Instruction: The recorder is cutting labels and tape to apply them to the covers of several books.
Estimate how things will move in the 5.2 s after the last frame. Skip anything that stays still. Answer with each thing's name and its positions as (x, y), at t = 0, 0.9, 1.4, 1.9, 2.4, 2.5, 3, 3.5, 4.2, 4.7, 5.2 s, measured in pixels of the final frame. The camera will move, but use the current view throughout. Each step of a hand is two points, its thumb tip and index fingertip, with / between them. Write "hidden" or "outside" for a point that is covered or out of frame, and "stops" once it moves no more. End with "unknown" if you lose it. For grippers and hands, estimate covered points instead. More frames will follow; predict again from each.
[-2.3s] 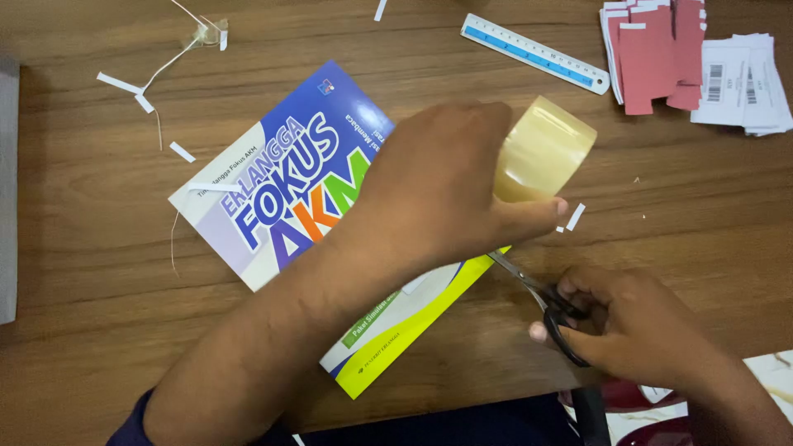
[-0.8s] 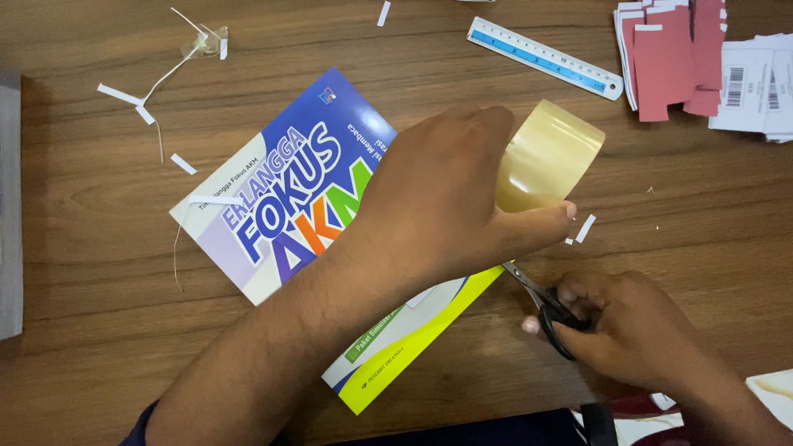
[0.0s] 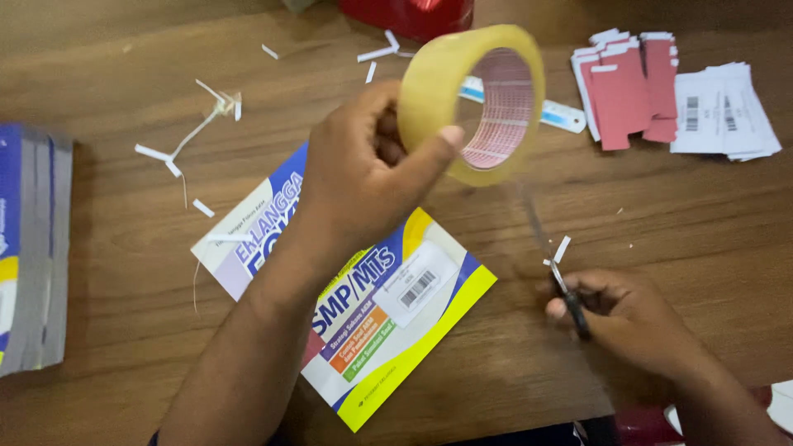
blue, white and yellow Fokus AKM book: (342, 275) (342, 275) (348, 275) (345, 269) (354, 268) (353, 270) (349, 261) (345, 249) (172, 177) outside outside
roll of clear packing tape: (472, 105) (489, 109) (498, 100) stops
black-handled scissors: (558, 279) (521, 84) (529, 75) stops
left hand: (452, 141)/(436, 115) (464, 126)/(444, 108) (370, 236)/(316, 180) (372, 224)/(314, 166) (372, 223)/(315, 166) (370, 227)/(315, 169) (301, 304)/(216, 271) (270, 351)/(216, 311) (12, 388)/(8, 354) outside outside
right hand: (558, 316)/(551, 305) (562, 120)/(560, 93) (437, 309)/(464, 260) (417, 387)/(415, 285) (385, 403)/(378, 313) (392, 395)/(411, 282) (442, 295)/(450, 223) (421, 295)/(449, 197) (271, 216)/(278, 211) (13, 269)/(63, 255) (21, 253)/(58, 234)

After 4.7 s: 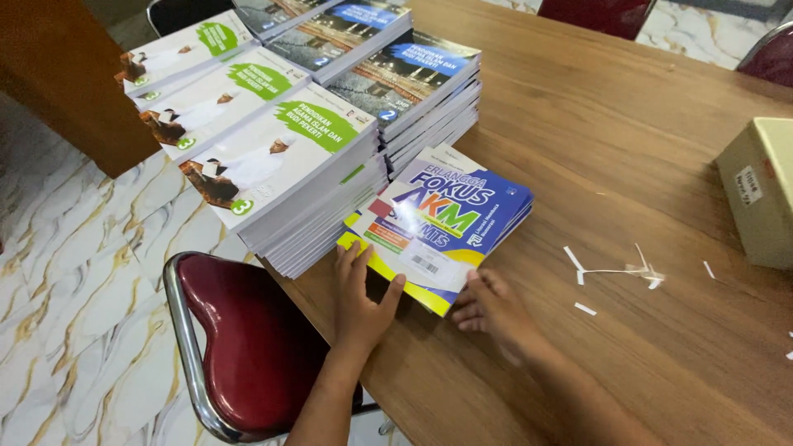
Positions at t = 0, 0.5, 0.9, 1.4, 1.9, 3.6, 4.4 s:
blue, white and yellow Fokus AKM book: (437, 224) (449, 215) (440, 216) (467, 226) stops
left hand: (405, 278)/(372, 249) (402, 264)/(372, 228) (400, 270)/(387, 242) (609, 423)/(622, 395) outside outside (669, 284)/(665, 319)
right hand: (472, 270)/(469, 273) (478, 265)/(488, 266) (473, 276)/(477, 271) outside/(618, 428) outside outside outside

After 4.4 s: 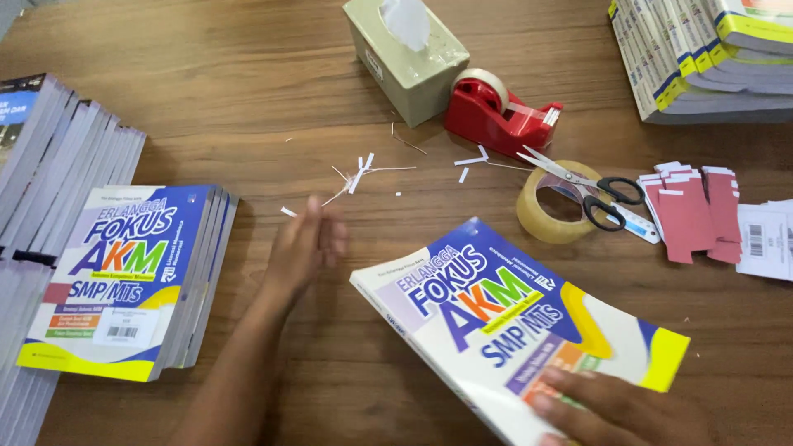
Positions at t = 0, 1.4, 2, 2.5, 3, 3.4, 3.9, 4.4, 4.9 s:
blue, white and yellow Fokus AKM book: (514, 332) (472, 309) (472, 298) (476, 293) (467, 300) stops
pink paper label strip: hidden hidden hidden hidden hidden hidden (711, 213) (586, 254) (549, 244)
left hand: (312, 201)/(344, 224) (459, 421)/(452, 382) (463, 388)/(451, 314) (527, 329)/(540, 288) (435, 229)/(421, 189) (446, 223)/(441, 188) (615, 295)/(607, 274) (583, 257)/(579, 249) (552, 240)/(557, 236)
right hand: (559, 436)/(540, 407) (507, 295)/(499, 260) (543, 395)/(522, 299) (547, 391)/(551, 356) (559, 389)/(554, 359) (631, 297)/(628, 286) (719, 239)/(716, 233) (601, 325)/(604, 306) (620, 226)/(636, 206)

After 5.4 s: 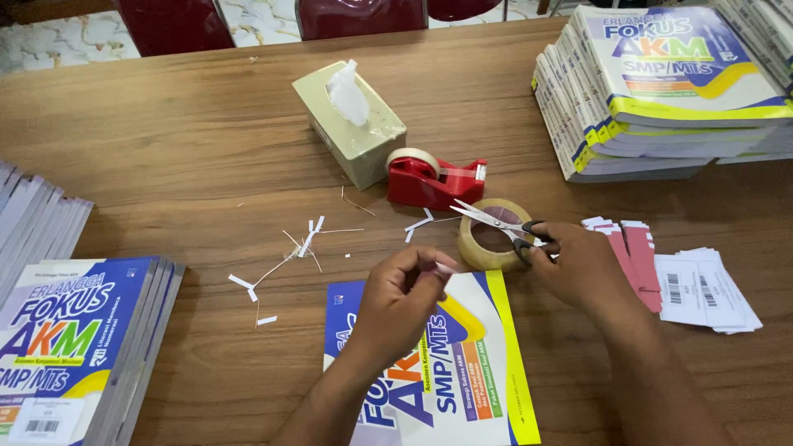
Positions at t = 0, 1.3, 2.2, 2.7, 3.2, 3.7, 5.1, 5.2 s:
black-handled scissors: (511, 230) (456, 317) (457, 319) (456, 316) (455, 312) (456, 307) (355, 236) (350, 234)
pink paper label strip: (440, 269) (399, 285) (401, 286) (398, 286) (398, 286) (395, 285) (376, 377) (390, 381)
left hand: (440, 270)/(451, 266) (414, 291)/(410, 250) (417, 289)/(402, 257) (412, 289)/(399, 255) (411, 290)/(398, 252) (408, 290)/(395, 251) (383, 372)/(391, 363) (391, 378)/(400, 367)
right hand: (538, 256)/(535, 233) (443, 380)/(442, 344) (446, 375)/(449, 348) (449, 378)/(454, 356) (444, 377)/(458, 357) (441, 367)/(460, 355) (371, 260)/(373, 239) (364, 258)/(368, 235)

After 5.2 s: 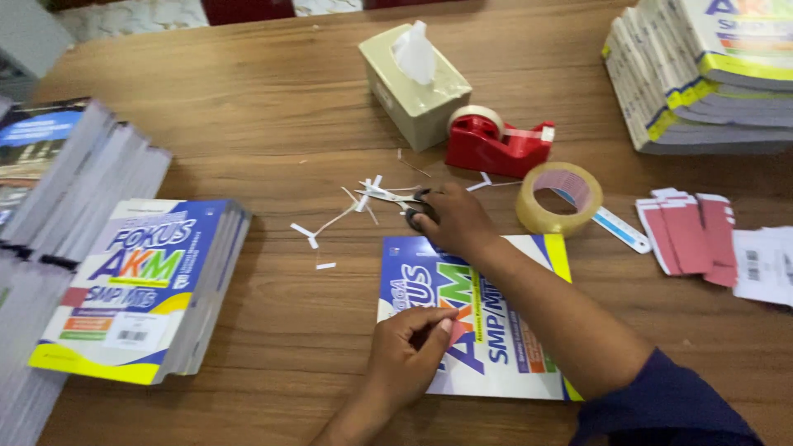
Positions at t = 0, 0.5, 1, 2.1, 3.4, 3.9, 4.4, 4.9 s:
pink paper label strip: (446, 330) (478, 372) (501, 381) (486, 376) (468, 331) (467, 333) (474, 336) (474, 342)
small blue and white ruler: (613, 225) (619, 223) (619, 254) (631, 280) (528, 327) (531, 321) (530, 327) (529, 329)
left hand: (448, 326)/(455, 319) (485, 364)/(485, 331) (546, 348)/(547, 316) (500, 419)/(506, 340) (468, 348)/(467, 310) (475, 351)/(465, 310) (486, 357)/(472, 309) (488, 365)/(472, 315)
right hand: (418, 220)/(422, 199) (573, 267)/(590, 231) (594, 302)/(605, 306) (663, 314)/(667, 301) (555, 352)/(546, 322) (556, 347)/(542, 317) (560, 352)/(544, 323) (560, 353)/(543, 324)

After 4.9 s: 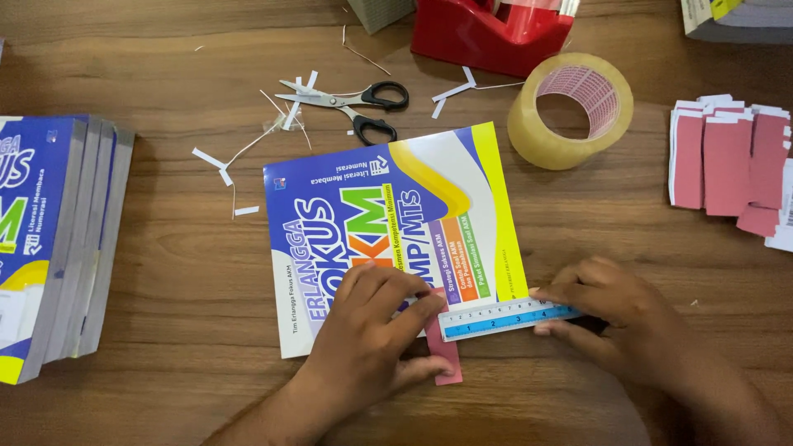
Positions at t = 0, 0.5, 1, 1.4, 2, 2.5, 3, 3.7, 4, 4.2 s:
pink paper label strip: (441, 339) (443, 340) (443, 343) (444, 345) (442, 348) (443, 347) (444, 351) (439, 364) (439, 355) (434, 337)
small blue and white ruler: (514, 316) (516, 316) (517, 320) (518, 320) (516, 320) (518, 319) (519, 319) (589, 259) (597, 266) (597, 266)
left hand: (457, 368)/(441, 304) (455, 369)/(442, 305) (457, 376)/(444, 307) (456, 375)/(444, 310) (454, 374)/(442, 308) (456, 373)/(443, 307) (457, 378)/(441, 314) (447, 394)/(439, 331) (453, 386)/(438, 323) (428, 322)/(436, 315)
right hand: (548, 336)/(532, 299) (550, 337)/(533, 298) (549, 339)/(534, 302) (550, 341)/(534, 302) (546, 338)/(530, 300) (545, 339)/(533, 302) (548, 340)/(532, 303) (590, 291)/(605, 250) (627, 81)/(626, 40) (551, 83)/outside

